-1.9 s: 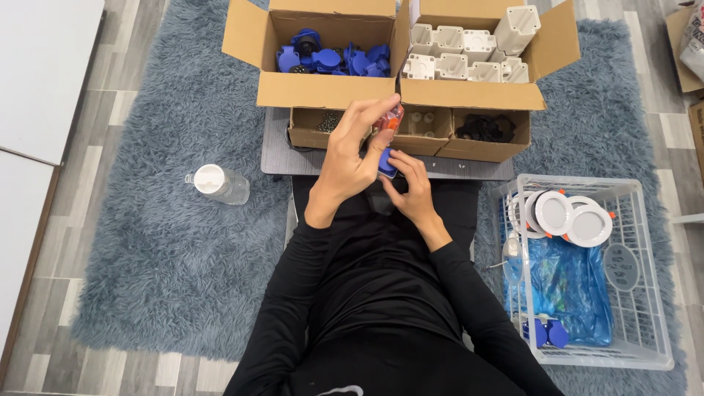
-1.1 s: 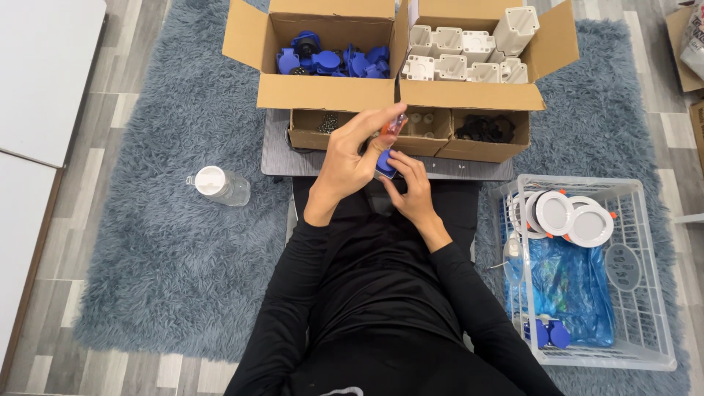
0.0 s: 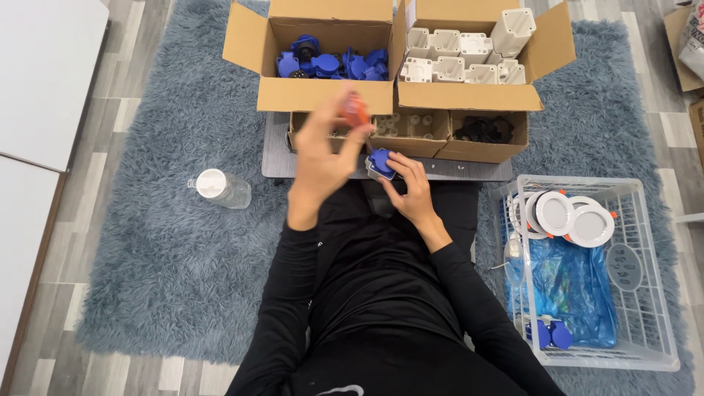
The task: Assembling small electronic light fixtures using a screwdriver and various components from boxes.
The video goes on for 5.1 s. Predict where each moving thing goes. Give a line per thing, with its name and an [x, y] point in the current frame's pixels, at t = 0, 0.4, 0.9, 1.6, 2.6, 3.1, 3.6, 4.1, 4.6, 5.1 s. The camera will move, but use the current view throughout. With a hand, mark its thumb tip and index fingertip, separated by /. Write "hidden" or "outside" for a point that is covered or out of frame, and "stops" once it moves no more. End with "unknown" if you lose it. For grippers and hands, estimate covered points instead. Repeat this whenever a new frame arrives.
orange-handled screwdriver: [357, 117] [315, 114] [329, 114] [330, 114] [323, 139] [325, 139] [326, 140] [334, 140] [334, 140] [315, 141]
small metal screw: hidden hidden hidden hidden [388, 157] [392, 159] [396, 160] [402, 163] [402, 165] [366, 168]
left hand: [371, 125]/[346, 82] [322, 114]/[282, 84] [341, 117]/[310, 91] [343, 115]/[314, 90] [325, 136]/[260, 108] [327, 139]/[262, 107] [328, 139]/[262, 107] [337, 140]/[273, 108] [334, 140]/[266, 109] [319, 139]/[260, 103]
right hand: [379, 176]/[386, 160] [378, 176]/[386, 160] [378, 176]/[386, 160] [378, 177]/[385, 161] [394, 162]/[392, 145] [392, 164]/[393, 153] [402, 161]/[403, 153] [403, 166]/[409, 159] [404, 165]/[412, 137] [394, 181]/[378, 171]

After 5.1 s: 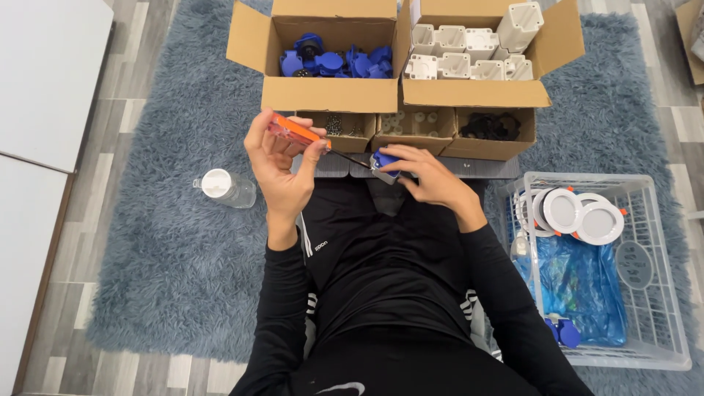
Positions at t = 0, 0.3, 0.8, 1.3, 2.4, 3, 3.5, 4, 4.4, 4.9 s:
orange-handled screwdriver: [319, 142] [323, 133] [349, 127] [364, 123] [365, 126] [366, 125] [370, 130] stops
left hand: [323, 139]/[263, 104] [332, 136]/[280, 100] [364, 136]/[331, 96] [383, 128]/[366, 92] [375, 131]/[369, 98] [374, 129]/[370, 96] [369, 129]/[372, 95] [377, 135]/[377, 100] [369, 131]/[375, 99] [366, 131]/[375, 99]
right hand: [400, 180]/[383, 170] [383, 179]/[380, 153] stops

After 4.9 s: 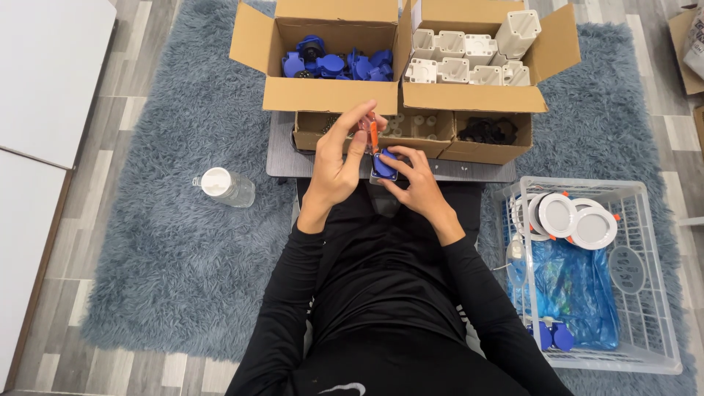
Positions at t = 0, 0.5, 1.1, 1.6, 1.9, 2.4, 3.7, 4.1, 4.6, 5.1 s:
left hand: [366, 132]/[375, 101] [373, 134]/[375, 100] [373, 133]/[378, 100] [370, 132]/[379, 101] [381, 140]/[378, 105] [379, 136]/[379, 103] [371, 134]/[380, 103] [369, 136]/[376, 102] [386, 141]/[376, 100] [385, 146]/[377, 101]

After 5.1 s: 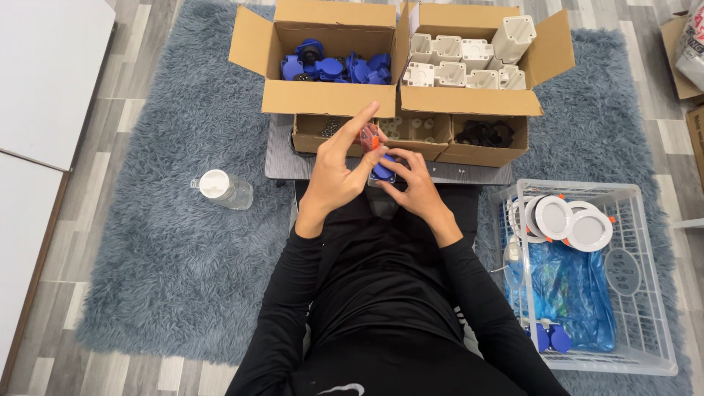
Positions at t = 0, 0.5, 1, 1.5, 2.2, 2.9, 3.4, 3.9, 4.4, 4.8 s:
orange-handled screwdriver: [371, 139] [363, 180] [376, 238] stops
white socket with blue cover: [383, 169] [386, 169] [384, 169] [395, 180] [380, 197] [384, 200] stops
left hand: [385, 148]/[377, 103] [381, 201]/[377, 162] [380, 253]/[384, 242] [368, 214]/[369, 211] [376, 206]/[375, 180] [382, 216]/[379, 175] [376, 205]/[379, 178] [385, 220]/[383, 185] [385, 223]/[381, 179] [373, 204]/[382, 187]
right hand: [378, 181]/[377, 158] [378, 182]/[378, 157] [375, 186]/[388, 150] [384, 196]/[408, 156] [384, 217]/[394, 177] [390, 212]/[394, 179] [387, 216]/[394, 180] [390, 210]/[392, 185] [391, 213]/[399, 177] [386, 222]/[395, 187]

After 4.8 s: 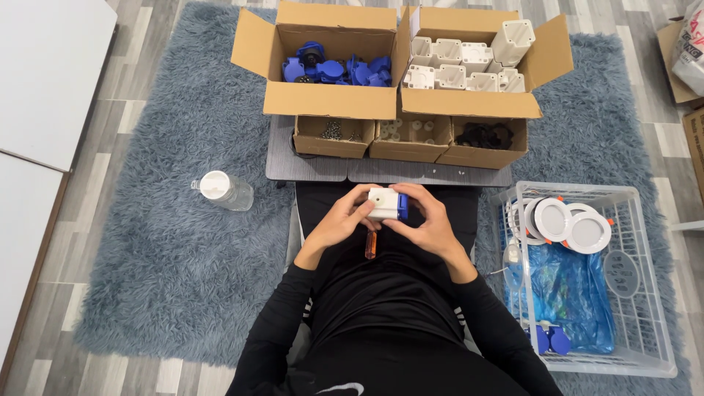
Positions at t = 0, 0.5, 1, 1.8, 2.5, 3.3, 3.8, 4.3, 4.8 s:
left hand: [373, 204]/[381, 188] [383, 225]/[381, 183] [383, 222]/[382, 186] [384, 223]/[380, 186] [380, 216]/[378, 180] [383, 227]/[381, 183] [379, 215]/[380, 186] [384, 227]/[379, 179] [381, 223]/[379, 188]

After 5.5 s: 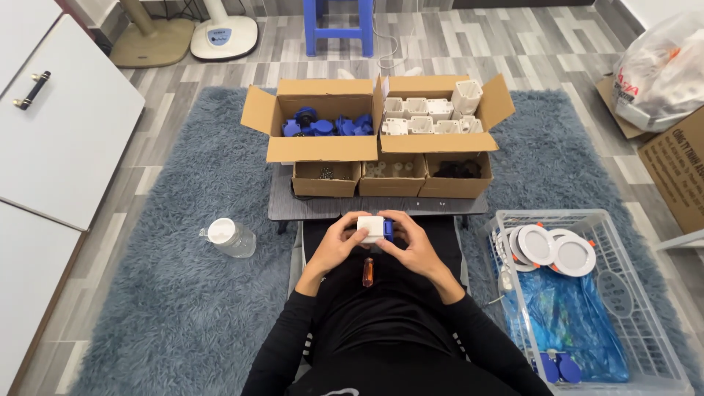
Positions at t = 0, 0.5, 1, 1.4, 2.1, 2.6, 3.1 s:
white socket with blue cover: [374, 229] [463, 235] [602, 334] [586, 363] [577, 350] stops
left hand: [369, 232]/[371, 215] [375, 227]/[373, 213] [366, 221]/[361, 207] [366, 223]/[360, 208] [354, 185]/[351, 172] [340, 118]/[331, 99] [335, 130]/[330, 119]
right hand: [376, 245]/[379, 215] [465, 246]/[470, 221] [596, 333]/[611, 322] [573, 359]/[580, 349] [535, 298]/[543, 292] [432, 254]/[432, 249] [394, 244]/[398, 242]

